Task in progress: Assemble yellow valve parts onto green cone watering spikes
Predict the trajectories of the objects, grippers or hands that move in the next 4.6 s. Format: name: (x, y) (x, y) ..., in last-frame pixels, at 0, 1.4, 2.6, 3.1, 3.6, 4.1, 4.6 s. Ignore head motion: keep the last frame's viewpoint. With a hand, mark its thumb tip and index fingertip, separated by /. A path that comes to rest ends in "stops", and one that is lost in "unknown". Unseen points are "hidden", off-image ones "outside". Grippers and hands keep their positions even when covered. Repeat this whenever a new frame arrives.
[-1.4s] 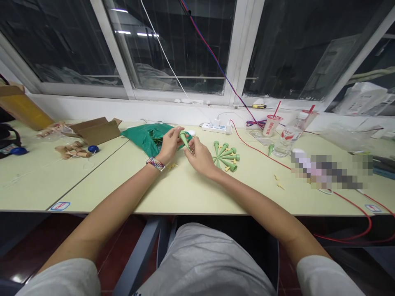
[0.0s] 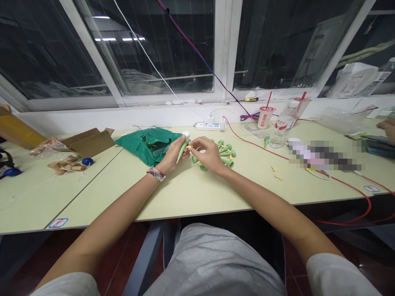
green cone watering spike: (182, 150) (183, 152) (184, 150) (186, 149) (190, 146) (194, 150) (195, 150)
yellow valve body: (189, 148) (189, 150) (188, 149) (190, 149) (193, 145) (197, 147) (197, 148)
left hand: (187, 135)/(188, 145) (183, 132)/(190, 146) (181, 136)/(190, 133) (185, 139)/(190, 132) (188, 141)/(193, 133) (195, 147)/(196, 143) (197, 149)/(196, 140)
right hand: (190, 148)/(191, 148) (190, 151)/(190, 151) (189, 150)/(188, 151) (186, 149)/(191, 151) (191, 144)/(196, 144) (195, 148)/(198, 146) (197, 148)/(199, 147)

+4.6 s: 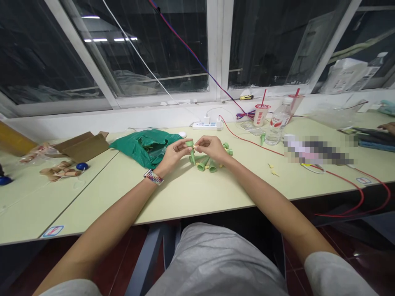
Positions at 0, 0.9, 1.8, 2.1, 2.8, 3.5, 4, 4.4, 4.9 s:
small yellow valve pin: (270, 166) hidden (197, 149) (197, 149) (197, 150) (199, 150) hidden hidden hidden
left hand: (193, 149)/(192, 140) (191, 146)/(188, 141) (197, 150)/(196, 148) (197, 151)/(196, 149) (198, 152)/(197, 149) (199, 153)/(199, 150) stops
right hand: (194, 148)/(195, 147) (252, 152)/(250, 152) (197, 149)/(197, 150) (198, 151)/(197, 151) (198, 149)/(202, 153) (200, 149)/(206, 156) stops

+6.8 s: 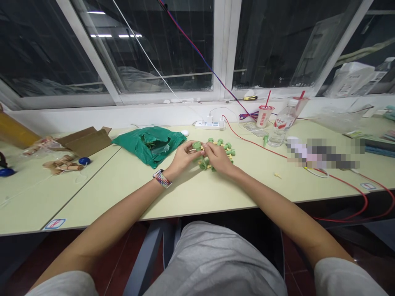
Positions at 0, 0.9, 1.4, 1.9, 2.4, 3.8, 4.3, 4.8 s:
yellow valve body: hidden (204, 150) (191, 138) (195, 145) hidden hidden hidden hidden
left hand: (206, 152)/(204, 145) (203, 151)/(203, 143) (192, 140)/(185, 139) (195, 146)/(188, 146) (195, 147)/(194, 151) (193, 146)/(193, 151) (189, 144)/(190, 147) (188, 144)/(189, 146)
right hand: (203, 144)/(207, 154) (201, 150)/(205, 150) (218, 134)/(219, 134) (219, 136)/(217, 136) (218, 139)/(216, 138) (218, 139)/(216, 138) (248, 139)/(249, 136) unknown

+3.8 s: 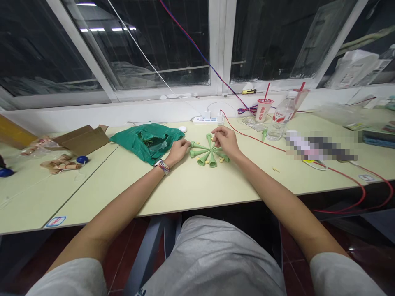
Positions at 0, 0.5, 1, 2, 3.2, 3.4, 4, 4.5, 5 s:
green cone watering spike: (264, 134) hidden hidden (160, 130) (192, 144) (192, 145) (194, 146) (195, 147) (195, 150)
yellow valve body: hidden hidden hidden (162, 168) (197, 143) (197, 143) (197, 144) stops
left hand: (190, 142)/(191, 147) (186, 140)/(187, 143) (185, 140)/(187, 143) (157, 122)/(157, 124) (191, 140)/(194, 136) (192, 140)/(195, 136) (193, 143)/(196, 136) (195, 146)/(195, 136) (196, 149)/(194, 142)
right hand: (215, 135)/(213, 133) (246, 134)/(247, 131) unknown

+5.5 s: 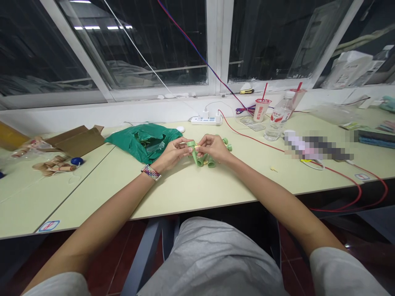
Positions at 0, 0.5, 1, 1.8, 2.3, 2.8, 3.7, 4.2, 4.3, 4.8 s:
small yellow valve pin: (273, 169) (273, 169) hidden hidden (197, 146) (196, 145) (198, 147) stops
right hand: (192, 151)/(200, 147) (194, 153)/(201, 148) (254, 157)/(254, 156) (214, 131)/(213, 134) (203, 141)/(197, 141) (203, 142)/(197, 143) (199, 145)/(205, 155) stops

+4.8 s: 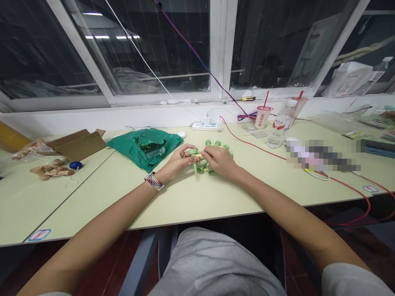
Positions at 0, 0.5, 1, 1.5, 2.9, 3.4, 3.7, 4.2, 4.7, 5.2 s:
green cone watering spike: (194, 159) (195, 159) (196, 158) (196, 158) (196, 139) (201, 147) stops
yellow valve body: (198, 156) (199, 157) (198, 156) (198, 155) (197, 134) hidden hidden hidden hidden (203, 145)
left hand: (199, 158)/(197, 150) (199, 159)/(199, 150) (200, 157)/(197, 149) (201, 157)/(197, 148) (194, 134)/(191, 134) (199, 142)/(193, 143) (198, 143)/(195, 144) (200, 145)/(195, 146) (200, 145)/(196, 145) (194, 141)/(192, 143)
right hand: (201, 154)/(205, 160) (201, 155)/(207, 162) (201, 154)/(206, 160) (201, 153)/(206, 161) (231, 127)/(229, 137) (235, 127)/(233, 136) (235, 128)/(232, 137) (233, 130)/(230, 138) (231, 132)/(229, 140) (236, 134)/(233, 141)

